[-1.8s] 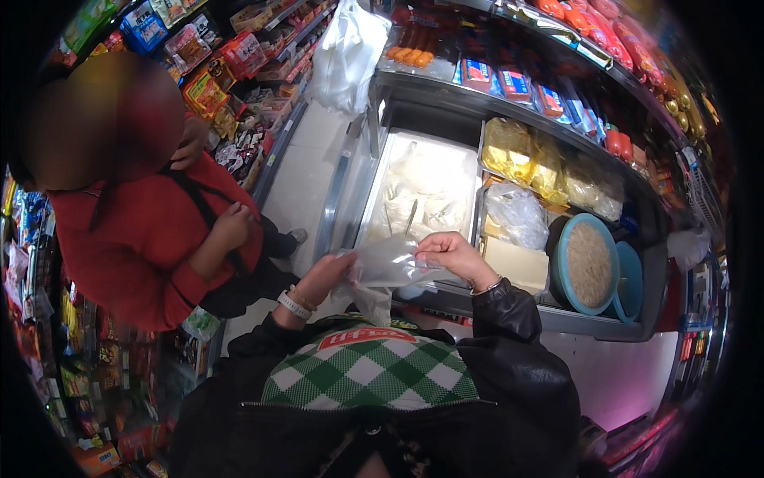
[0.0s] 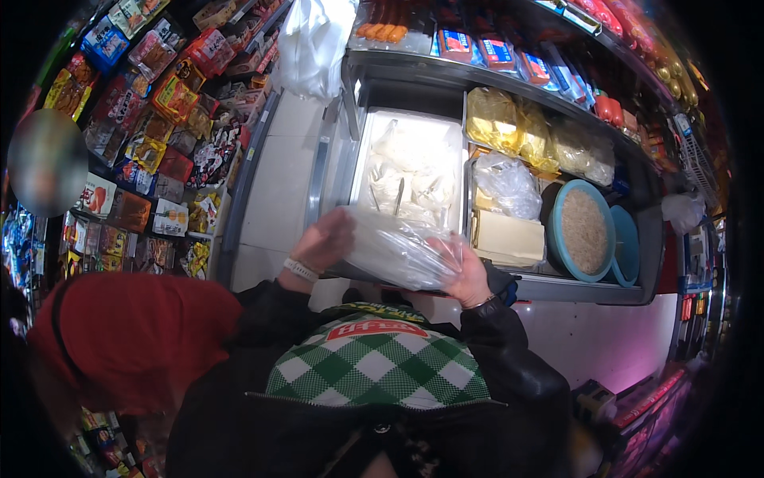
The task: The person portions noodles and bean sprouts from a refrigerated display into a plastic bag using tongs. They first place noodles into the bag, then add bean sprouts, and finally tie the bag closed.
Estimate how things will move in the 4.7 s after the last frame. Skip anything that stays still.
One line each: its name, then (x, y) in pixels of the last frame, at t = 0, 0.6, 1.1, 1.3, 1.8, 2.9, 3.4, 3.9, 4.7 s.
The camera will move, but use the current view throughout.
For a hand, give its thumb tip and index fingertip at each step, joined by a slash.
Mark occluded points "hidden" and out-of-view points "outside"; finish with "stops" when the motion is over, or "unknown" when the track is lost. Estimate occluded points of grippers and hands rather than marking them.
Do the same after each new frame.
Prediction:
small clear plastic bag: (400, 249) (446, 245) (433, 239) (432, 243) (415, 312) (427, 291) (423, 264) (408, 269) (416, 263)
large plastic bag of noodles: (412, 155) (412, 155) (412, 155) (412, 155) (410, 160) (420, 142) (412, 221) (359, 250) (362, 258)
left hand: (329, 221)/(338, 225) (388, 234)/(396, 233) (378, 246)/(382, 240) (373, 219)/(379, 220) (399, 145)/(386, 141) (419, 83)/(431, 89) (386, 220)/(402, 218) (336, 243)/(357, 234) (337, 253)/(362, 249)
right hand: (444, 243)/(430, 245) (498, 236)/(449, 222) (495, 244)/(444, 200) (508, 263)/(465, 207) (451, 292)/(410, 276) (452, 273)/(417, 261) (381, 270)/(390, 243) (377, 272)/(388, 254) (375, 276)/(402, 255)

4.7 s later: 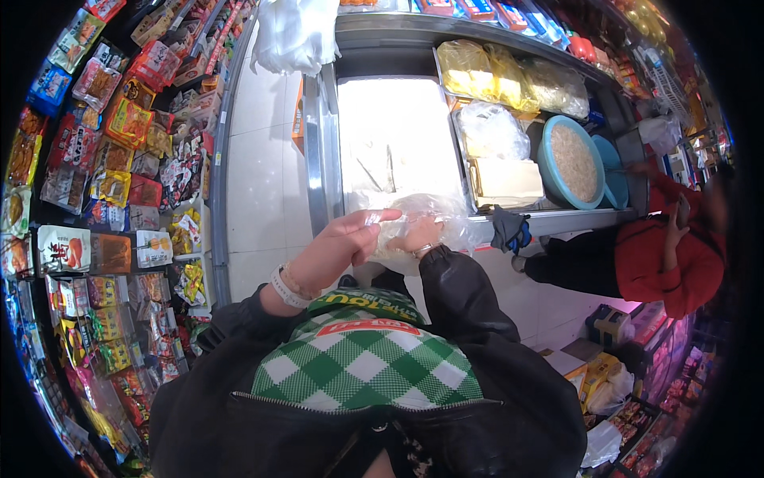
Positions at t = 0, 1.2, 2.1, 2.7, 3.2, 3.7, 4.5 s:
small clear plastic bag: (430, 223) (434, 224) (471, 203) (424, 224) (430, 226) (452, 213) (462, 207)
large plastic bag of noodles: (402, 225) (386, 224) (380, 225) (378, 220) (385, 216) (375, 221) (369, 229)
handful of pale noodles: hidden (422, 215) (445, 215) hidden hidden (417, 219) (434, 223)
left hand: (374, 226)/(394, 216) (370, 222)/(393, 215) (365, 215)/(390, 204) (361, 229)/(385, 223) (362, 234)/(385, 228) (356, 223)/(380, 218) (353, 224)/(378, 215)
right hand: (393, 246)/(413, 219) (403, 238)/(417, 205) (455, 218)/(458, 196) (390, 234)/(402, 208) (403, 227)/(417, 212) (427, 216)/(446, 197) (444, 210)/(463, 191)

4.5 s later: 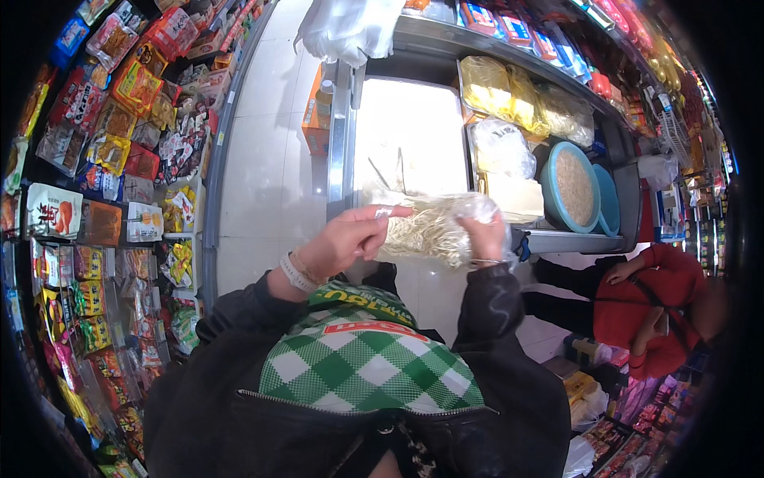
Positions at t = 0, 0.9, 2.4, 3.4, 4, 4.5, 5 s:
small clear plastic bag: (474, 217) (440, 231) (444, 230) (442, 228) (443, 224) (483, 216) (482, 199)
large plastic bag of noodles: (412, 227) (415, 229) (425, 228) (414, 227) (412, 230) (410, 232) (454, 189)
handful of pale noodles: (445, 229) hidden hidden hidden hidden (448, 219) (456, 202)
left hand: (385, 221)/(407, 215) (409, 218)/(430, 215) (389, 221)/(409, 217) (390, 225)/(412, 223) (396, 226)/(416, 222) (403, 199)/(416, 189) (489, 116)/(498, 120)
right hand: (457, 218)/(476, 202) (409, 230)/(439, 208) (419, 234)/(438, 207) (410, 239)/(429, 205) (417, 228)/(439, 206) (477, 215)/(474, 208) (469, 188)/(464, 179)

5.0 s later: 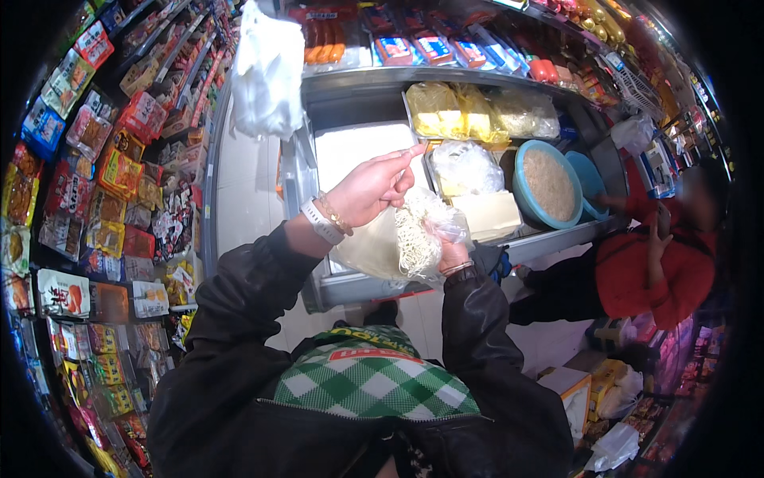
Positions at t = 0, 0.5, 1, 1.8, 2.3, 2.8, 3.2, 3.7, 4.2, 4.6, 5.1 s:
small clear plastic bag: (442, 229) (428, 166) (408, 160) (395, 165) (388, 153) (388, 162) (391, 186) (384, 188) (379, 194) (377, 187) (365, 195)
large plastic bag of noodles: (376, 241) (392, 156) (377, 148) (363, 154) (361, 139) stops
handful of pale noodles: (417, 239) (408, 173) (396, 165) (383, 164) (380, 159) (380, 162) (388, 178) (382, 186) (379, 192) (377, 184) (372, 189)
left hand: (405, 156)/(423, 154) (404, 106)/(414, 108) (380, 109)/(392, 113) (340, 148)/(343, 154) (382, 166)/(370, 157) (366, 178)/(361, 179) (354, 189)/(358, 189) (349, 153)/(364, 166) (358, 169)/(364, 173) (353, 173)/(360, 178) (348, 178)/(356, 177)
right hand: (426, 222)/(420, 214) (426, 156)/(413, 152) (411, 152)/(399, 149) (398, 153)/(389, 152) (392, 152)/(383, 151) (396, 154)/(386, 152) (403, 167)/(392, 165) (393, 173)/(387, 176) (387, 187)/(388, 182) (398, 176)/(396, 177) (374, 219)/(382, 211)

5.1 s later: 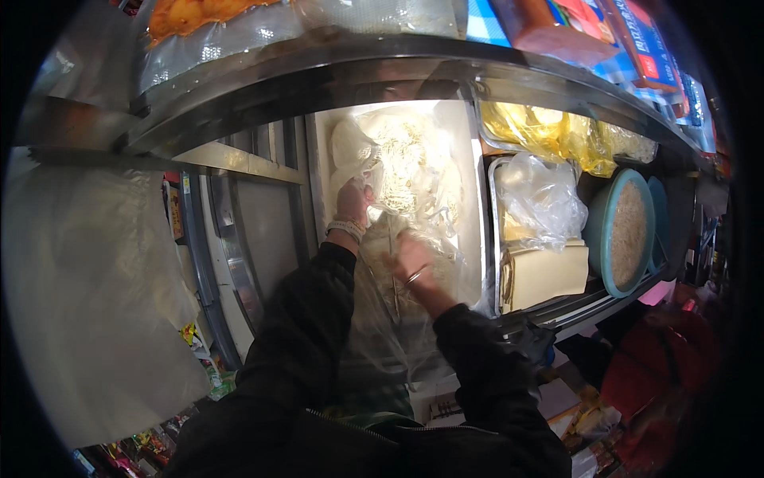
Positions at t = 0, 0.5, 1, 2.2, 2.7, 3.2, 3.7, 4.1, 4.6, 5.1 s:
metal tongs: (384, 265) (383, 261) (433, 256) (420, 182) (424, 181) (432, 194) (398, 158) (436, 177) (440, 180) (415, 202)
left hand: (359, 177)/(372, 173) (367, 171)/(370, 174) (379, 197)/(384, 199) (400, 223)/(402, 229) (396, 219)/(398, 222) (390, 211)/(392, 213) (388, 214)/(392, 216) (379, 195)/(385, 195) (376, 186)/(382, 184) (370, 184)/(379, 182)
right hand: (395, 245)/(408, 231) (381, 293)/(399, 264) (445, 299)/(465, 275) (448, 209)/(454, 202) (454, 208)/(452, 205) (452, 222)/(457, 213) (427, 182)/(427, 182) (462, 221)/(465, 206) (458, 238)/(466, 222) (436, 234)/(440, 225)

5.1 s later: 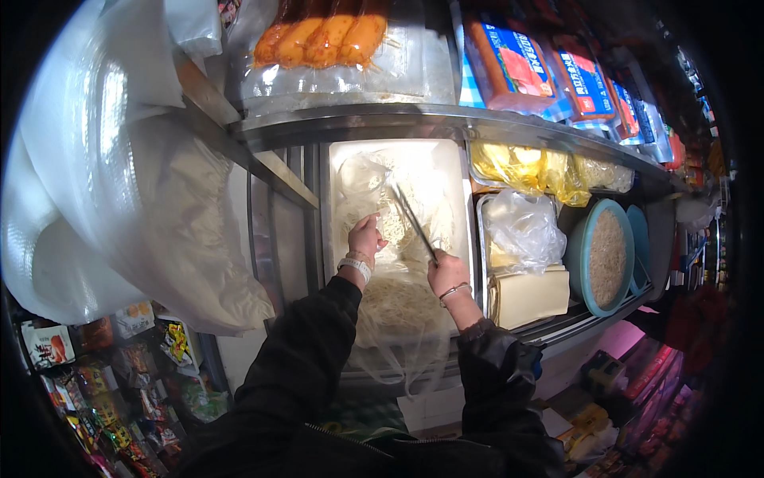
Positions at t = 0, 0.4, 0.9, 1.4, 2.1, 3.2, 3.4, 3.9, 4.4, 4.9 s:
metal tongs: (415, 223) (428, 249) (431, 186) (453, 207) (422, 203) (456, 203) (454, 204) (480, 224) (532, 273) (432, 266)
handful of pale noodles: (392, 228) (396, 233) (390, 233) (401, 235) (395, 245) (397, 242) (399, 239) (400, 245) (400, 247) (395, 253)
small clump of noodle strands: hidden hidden hidden hidden (396, 197) (417, 169) (412, 174) (421, 182) (464, 213) (403, 228)
left hand: (374, 215)/(381, 214) (376, 216)/(383, 214) (367, 238)/(372, 236) (364, 231)/(371, 230) (377, 245)/(380, 246) (383, 249)/(386, 250) (385, 246)/(385, 247) (382, 247)/(385, 248) (379, 242)/(380, 240) (374, 236)/(378, 234)
right hand: (430, 259)/(434, 252) (443, 283)/(455, 277) (406, 226)/(430, 220) (440, 252)/(456, 242) (444, 234)/(443, 226) (468, 267)/(476, 251) (472, 275)/(481, 258) (491, 297)/(502, 280) (503, 344)/(516, 329) (442, 325)/(450, 310)

